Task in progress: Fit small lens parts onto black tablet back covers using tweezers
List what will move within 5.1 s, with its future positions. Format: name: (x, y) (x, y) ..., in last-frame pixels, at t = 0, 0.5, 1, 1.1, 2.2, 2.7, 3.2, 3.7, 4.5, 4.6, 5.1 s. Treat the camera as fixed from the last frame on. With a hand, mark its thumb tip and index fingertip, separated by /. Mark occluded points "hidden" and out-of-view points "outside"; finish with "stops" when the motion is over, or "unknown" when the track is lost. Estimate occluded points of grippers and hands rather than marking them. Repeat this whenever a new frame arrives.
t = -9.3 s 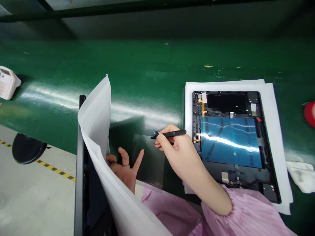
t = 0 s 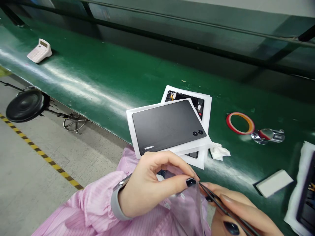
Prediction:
black tweezers: hidden hidden (251, 210) (265, 208) (231, 126) stops
clear plastic film sheet: (190, 206) (189, 207) (194, 191) (192, 186) (133, 92) stops
black tablet back cover on foam sheet: (168, 126) (168, 126) (168, 126) (168, 126) (177, 126) (171, 125) stops
left hand: (195, 181)/(196, 179) (195, 180)/(196, 178) (180, 181)/(185, 159) (170, 167)/(176, 152) (172, 114)/(183, 110) (181, 136)/(194, 134) stops

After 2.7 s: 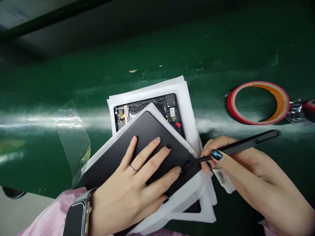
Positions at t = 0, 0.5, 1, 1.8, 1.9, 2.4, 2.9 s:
black tweezers: (235, 147) (236, 146) (237, 146) (238, 146) (238, 146) (240, 146) (281, 148)
black tablet back cover on foam sheet: (140, 169) (140, 169) (140, 169) (140, 168) (140, 168) (141, 168) (145, 174)
left hand: (159, 186)/(179, 171) (160, 186)/(180, 170) (157, 185)/(178, 172) (159, 184)/(179, 171) (159, 185)/(179, 172) (157, 185)/(179, 172) (130, 167)/(143, 147)
right hand: (206, 146)/(205, 163) (208, 146)/(205, 163) (206, 145)/(204, 163) (207, 147)/(206, 163) (208, 146)/(206, 163) (205, 147)/(202, 159) (232, 140)/(233, 132)

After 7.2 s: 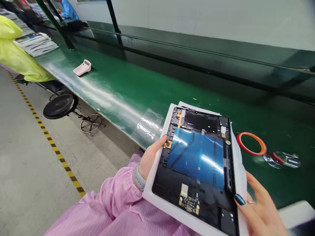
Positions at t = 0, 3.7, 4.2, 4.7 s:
black tablet back cover on foam sheet: (197, 164) (231, 172) (208, 178) (197, 172)
left hand: (171, 137)/(186, 147) (185, 160)/(194, 161) (172, 156)/(179, 147) (178, 153)/(182, 146)

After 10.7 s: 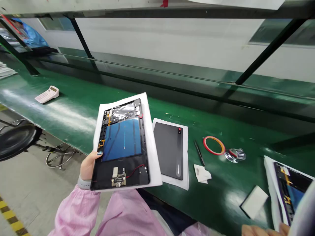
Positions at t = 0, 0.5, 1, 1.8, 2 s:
black tablet back cover with red wires: (122, 143) (160, 155) (156, 157) hidden hidden
black tablet back cover with red wires: (295, 197) hidden hidden (162, 178) (161, 178)
left hand: (106, 152)/(97, 149) (140, 152)/(141, 153) (155, 153)/(157, 156) (147, 163)/(159, 172) (145, 163)/(159, 174)

